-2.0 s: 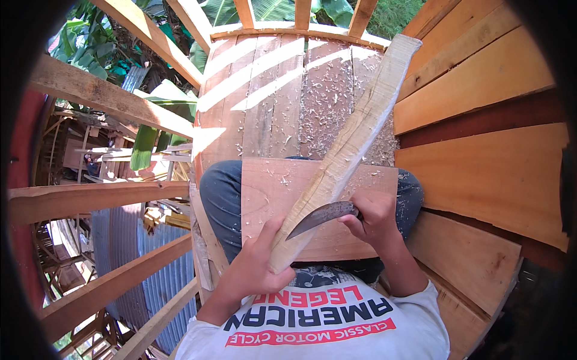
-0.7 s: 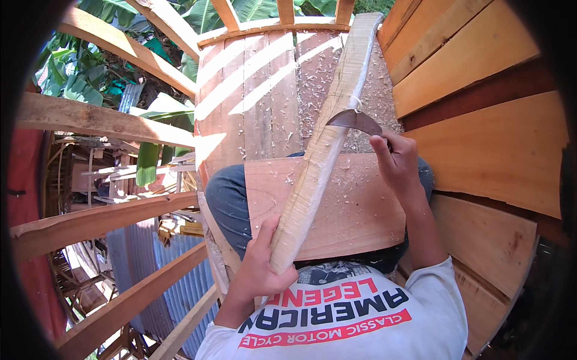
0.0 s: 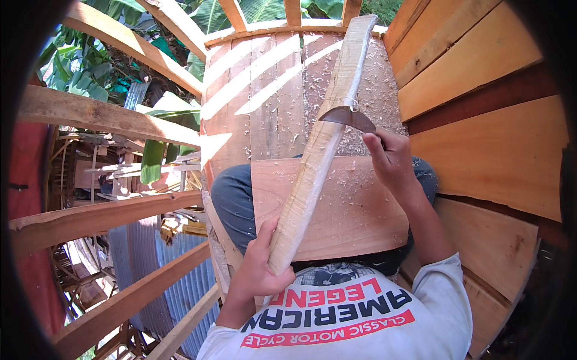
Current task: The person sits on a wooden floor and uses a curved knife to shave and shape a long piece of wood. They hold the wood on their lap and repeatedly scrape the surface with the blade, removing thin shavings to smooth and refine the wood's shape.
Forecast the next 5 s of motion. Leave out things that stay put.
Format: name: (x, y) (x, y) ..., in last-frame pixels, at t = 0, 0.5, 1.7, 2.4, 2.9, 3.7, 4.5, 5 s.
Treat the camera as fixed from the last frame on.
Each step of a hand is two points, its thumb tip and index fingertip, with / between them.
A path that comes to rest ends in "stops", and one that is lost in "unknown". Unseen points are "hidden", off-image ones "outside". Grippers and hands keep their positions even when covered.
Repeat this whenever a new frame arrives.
long piece of wood with bark edge: (325, 139) (330, 141) (351, 91) (301, 164) (346, 191) (306, 205) (311, 208) (313, 205)
curved knife: (356, 120) (358, 128) (403, 180) (461, 149) (461, 163) (328, 215) (334, 201) (315, 241)
left hand: (291, 269)/(282, 219) (291, 271)/(284, 220) (392, 220)/(377, 155) (315, 225)/(305, 203) (291, 255)/(264, 236) (294, 275)/(278, 272) (296, 282)/(281, 277) (295, 277)/(282, 267)
right hand: (351, 156)/(361, 160) (351, 164)/(362, 165) (393, 219)/(373, 212) (445, 189)/(428, 180) (451, 179)/(428, 200) (333, 229)/(357, 231) (336, 223)/(361, 224) (328, 232)/(354, 229)

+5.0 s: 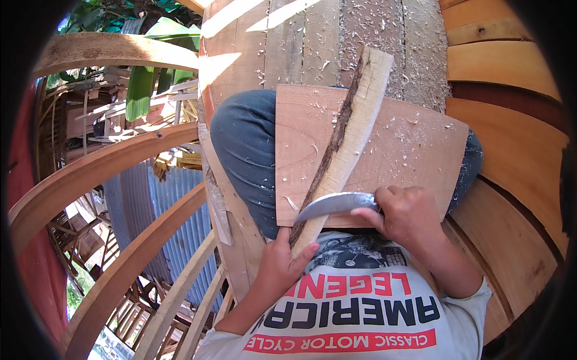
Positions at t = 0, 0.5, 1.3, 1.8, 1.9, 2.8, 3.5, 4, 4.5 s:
long piece of wood with bark edge: (345, 151) (349, 149) (342, 139) (344, 138) (344, 138) (348, 140) (343, 146) (347, 143) (343, 137)
curved knife: (347, 201) (352, 185) (371, 149) (358, 184) (344, 197) (388, 134) (338, 201) (347, 180) (374, 135)
left hand: (316, 243)/(298, 224) (317, 244)/(301, 232) (315, 246)/(300, 234) (313, 248)/(303, 232) (314, 247)/(304, 233) stops
right hand: (368, 194)/(396, 194) (372, 182)/(402, 185) (372, 175)/(402, 176) (364, 199)/(396, 196) (357, 208)/(388, 204) (372, 181)/(401, 187) (361, 198)/(391, 197) (369, 174)/(401, 175) (376, 164)/(406, 169)

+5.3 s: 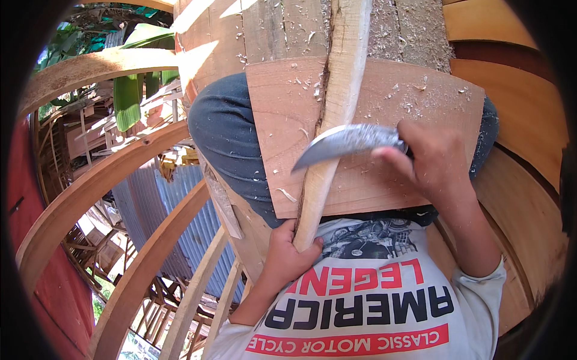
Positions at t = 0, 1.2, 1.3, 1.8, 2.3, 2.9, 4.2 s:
long piece of wood with bark edge: (339, 113) (342, 121) (341, 113) (345, 112) (353, 112) (352, 117) (342, 118)
curved knife: (359, 139) (359, 162) (350, 167) (350, 156) (405, 60) (360, 148) (365, 75)
left hand: (322, 240)/(312, 226) (321, 242)/(311, 236) stops
right hand: (377, 153)/(406, 151) (372, 189)/(402, 185) (370, 190)/(402, 185) (366, 185)/(404, 179) (373, 151)/(417, 156) (376, 167)/(415, 166) (403, 91)/(439, 114)

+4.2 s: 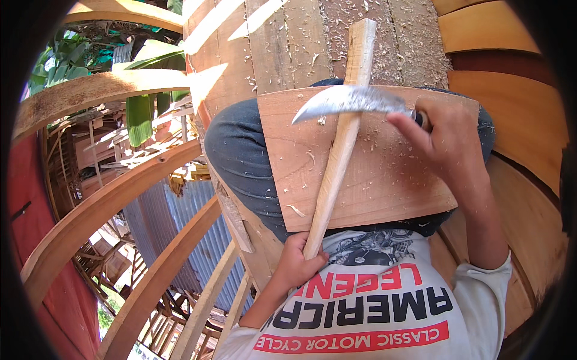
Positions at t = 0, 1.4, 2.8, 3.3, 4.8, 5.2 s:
curved knife: (364, 100) (362, 175) (401, 144) (356, 193) (347, 210) (356, 164)
left hand: (325, 255)/(315, 250) (319, 248)/(304, 232) (312, 244)/(304, 234) (314, 243)/(306, 235) (315, 249)/(309, 232) (310, 254)/(308, 250)
right hand: (399, 114)/(433, 132) (384, 192)/(397, 180) (422, 173)/(430, 164) (382, 211)/(396, 203) (369, 218)/(403, 210) (370, 181)/(412, 173)

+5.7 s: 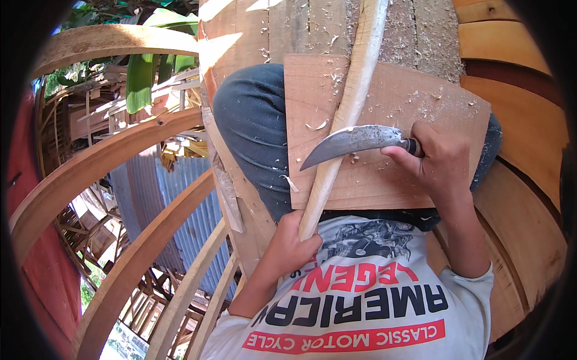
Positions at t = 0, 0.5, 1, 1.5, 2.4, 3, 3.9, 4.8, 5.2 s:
long piece of wood with bark edge: (348, 110) (339, 124) (337, 140) (447, 120) (506, 81) (492, 79) (441, 37) (479, 87) (454, 57)
curved knife: (364, 138) (412, 62) (449, 83) (480, 79) (451, 130) (464, 127) (445, 141) (451, 105) (480, 130)
left hand: (313, 237)/(308, 235) (319, 240)/(306, 234) (315, 246)/(308, 237) (398, 244)/(403, 204) (447, 198)/(436, 195) (423, 205)/(416, 184) (415, 196)/(407, 201) (433, 221)/(425, 222) (409, 209)/(397, 204)
right hand: (381, 152)/(420, 155) (416, 106)/(445, 125) (461, 116)/(469, 130) (448, 142)/(449, 104) (448, 149)/(456, 160) (479, 118)/(484, 137) (437, 142)/(446, 159) (460, 115)/(466, 130) (470, 152)/(468, 156)

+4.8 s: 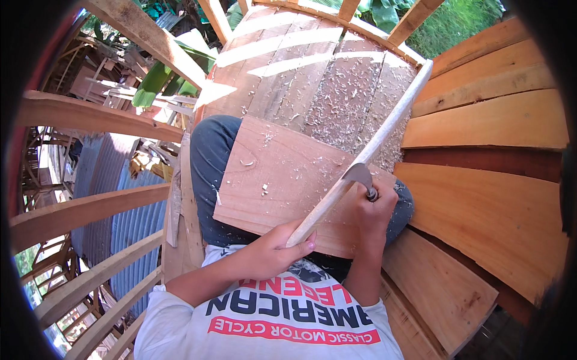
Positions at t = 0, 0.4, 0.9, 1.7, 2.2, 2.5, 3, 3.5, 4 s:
long piece of wood with bark edge: (370, 153) (345, 130) (369, 142) (341, 142) (334, 137) (334, 136) (345, 141) (348, 133) (342, 130)
curved knife: (362, 175) (371, 187) (341, 188) (301, 209) (295, 212) (316, 189) (293, 206) (280, 213) (275, 205)
left hand: (315, 247)/(310, 248) (291, 228)/(285, 224) (286, 233)/(283, 222) (265, 236)/(271, 224) (266, 232)/(265, 229) (264, 235)/(265, 232) (269, 243)/(269, 240) (271, 235)/(270, 229) (271, 232)/(272, 227)
right hand: (368, 183)/(372, 195) (356, 201)/(360, 208) (341, 205)/(344, 200) (307, 201)/(321, 198) (313, 194)/(327, 196) (319, 181)/(335, 184) (315, 193)/(327, 197) (301, 209)/(316, 208) (295, 207)/(308, 205)

